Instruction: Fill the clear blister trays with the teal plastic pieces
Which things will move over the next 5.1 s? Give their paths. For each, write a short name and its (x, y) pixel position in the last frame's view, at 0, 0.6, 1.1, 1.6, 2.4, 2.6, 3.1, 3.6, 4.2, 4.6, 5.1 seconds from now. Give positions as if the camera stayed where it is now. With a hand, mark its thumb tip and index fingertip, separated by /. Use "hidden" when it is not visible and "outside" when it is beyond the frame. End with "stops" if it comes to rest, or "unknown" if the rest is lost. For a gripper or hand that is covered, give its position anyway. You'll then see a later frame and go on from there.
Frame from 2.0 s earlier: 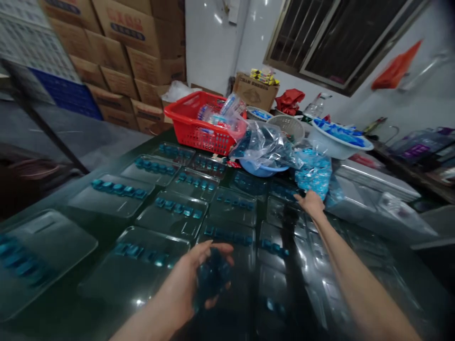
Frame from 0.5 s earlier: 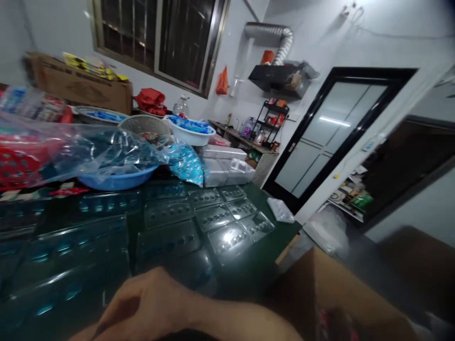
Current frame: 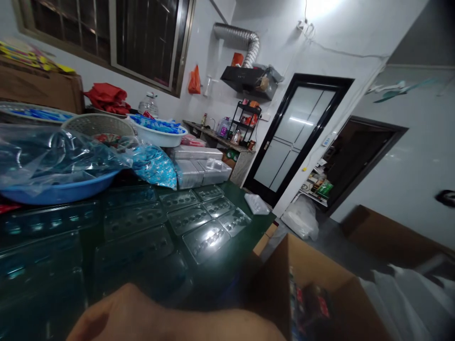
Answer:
teal plastic piece: hidden hidden outside outside (113, 235) (110, 238) (90, 243) stops

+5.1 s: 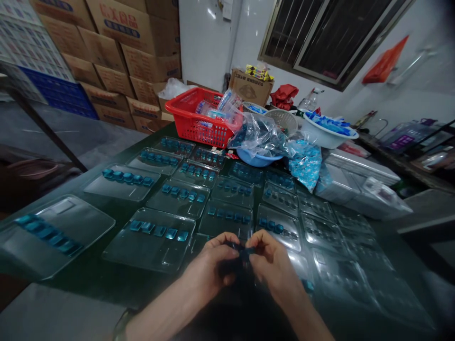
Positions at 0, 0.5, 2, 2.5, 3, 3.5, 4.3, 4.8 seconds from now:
handful of teal plastic pieces: (230, 264) (226, 267) (228, 256) (225, 258) (226, 265) (230, 266) (224, 246) (219, 238)
teal plastic piece: (245, 254) (251, 270) (250, 260) (244, 253) (248, 252) (249, 255) (283, 194) (274, 192)
left hand: (238, 252)/(238, 243) (237, 266)/(235, 248) (247, 264)/(243, 259) (242, 254)/(238, 251) (239, 252)/(234, 251) (244, 252)/(242, 249) (230, 227)/(235, 228) (226, 220)/(229, 221)
right hand: (250, 257)/(251, 250) (259, 271)/(260, 264) (252, 266)/(257, 263) (248, 256)/(254, 243) (255, 252)/(255, 248) (255, 266)/(251, 259) (281, 194)/(281, 193) (275, 192)/(276, 195)

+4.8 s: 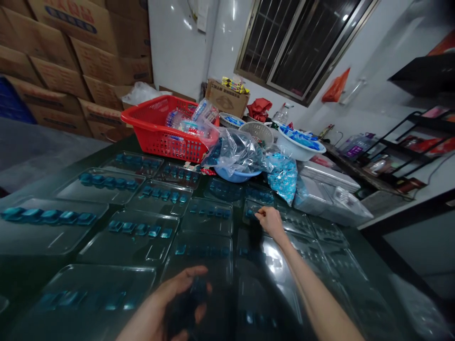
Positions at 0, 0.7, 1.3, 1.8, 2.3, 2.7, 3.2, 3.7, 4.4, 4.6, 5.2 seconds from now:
handful of teal plastic pieces: (186, 305) (183, 325) outside outside outside outside outside outside (207, 331) (206, 328) (201, 337)
teal plastic piece: hidden hidden (219, 331) (214, 327) (216, 334) (219, 332) outside (227, 340) (235, 306) (232, 307) (227, 317)
left hand: (196, 275)/(202, 268) (189, 290)/(201, 278) (215, 321)/(216, 320) (214, 313)/(218, 314) (208, 311)/(211, 323) (215, 334)/(214, 337) (218, 339)/(212, 327) (221, 326)/(214, 316) (232, 315)/(223, 303) (230, 315)/(221, 301) (222, 324)/(216, 311)
right hand: (256, 213)/(258, 216) (218, 289)/(215, 270) outside (219, 339)/(218, 339) outside (224, 339)/outside (224, 335)/(227, 338) outside/(232, 328) (243, 313)/(241, 301) (239, 315)/(239, 302) (236, 329)/(235, 312)

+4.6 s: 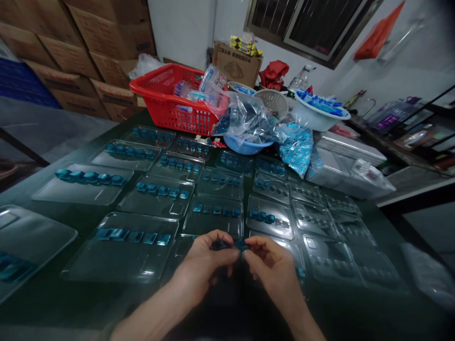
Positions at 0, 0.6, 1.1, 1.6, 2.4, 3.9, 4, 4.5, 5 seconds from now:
handful of teal plastic pieces: (220, 258) (216, 262) (212, 276) (206, 265) (212, 279) (206, 264) (206, 265) (208, 264) (219, 272)
teal plastic piece: (241, 246) (237, 252) (239, 259) (269, 237) (254, 252) (271, 187) stops
left hand: (239, 251)/(232, 242) (232, 256)/(228, 248) (226, 266)/(223, 253) (217, 245)/(223, 240) (230, 256)/(229, 263) (222, 241)/(220, 250) (223, 239)/(221, 250) (226, 236)/(229, 232) (232, 242)/(233, 241)
right hand: (247, 252)/(247, 244) (244, 260)/(243, 250) (246, 265)/(245, 259) (274, 240)/(273, 231) (262, 253)/(259, 243) (273, 182)/(276, 187) (274, 181)/(276, 187) (272, 188)/(271, 194) (240, 236)/(239, 240)

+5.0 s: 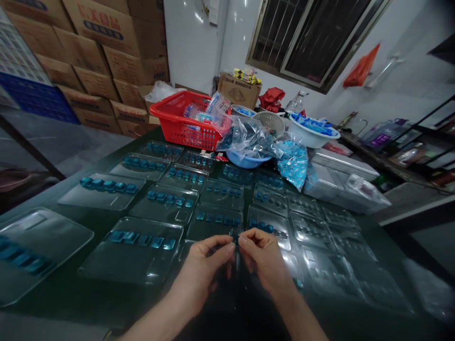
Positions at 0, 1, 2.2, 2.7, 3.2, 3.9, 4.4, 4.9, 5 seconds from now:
handful of teal plastic pieces: (221, 271) (221, 283) (222, 289) (219, 289) (218, 287) (214, 275) (211, 271) stops
teal plastic piece: (236, 241) (240, 260) (246, 261) (242, 265) (241, 264) (289, 207) (276, 198) stops
left hand: (233, 244)/(234, 244) (236, 255)/(237, 267) (239, 263)/(238, 265) (234, 262)/(230, 271) (235, 258)/(232, 272) (231, 248)/(238, 254) (227, 245)/(233, 251) stops
right hand: (240, 239)/(239, 244) (245, 261)/(241, 260) (251, 272)/(252, 273) (245, 277)/(247, 279) (249, 278)/(247, 263) (288, 208)/(288, 206) (276, 199)/(275, 197) stops

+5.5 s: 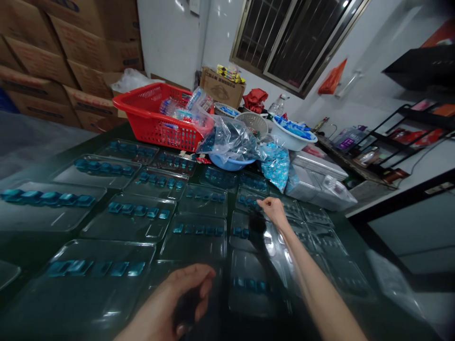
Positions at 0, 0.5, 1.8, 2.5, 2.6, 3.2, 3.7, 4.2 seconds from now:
handful of teal plastic pieces: (186, 307) (188, 304) (185, 304) (189, 297) (192, 296) (194, 289) (204, 310) (203, 317)
teal plastic piece: (257, 204) (256, 203) hidden hidden hidden (258, 216) stops
left hand: (208, 269)/(214, 276) (209, 268)/(215, 274) (200, 269)/(208, 274) (205, 264)/(213, 270) (206, 263)/(214, 267) (196, 256)/(211, 260) (214, 273)/(223, 278) (219, 285)/(223, 281)
right hand: (258, 201)/(262, 205) (254, 203)/(254, 201) (249, 203)/(248, 199) (247, 203)/(247, 201) (247, 203)/(247, 201) (209, 301)/(202, 288) (226, 288)/(219, 286) (229, 289)/(217, 274)

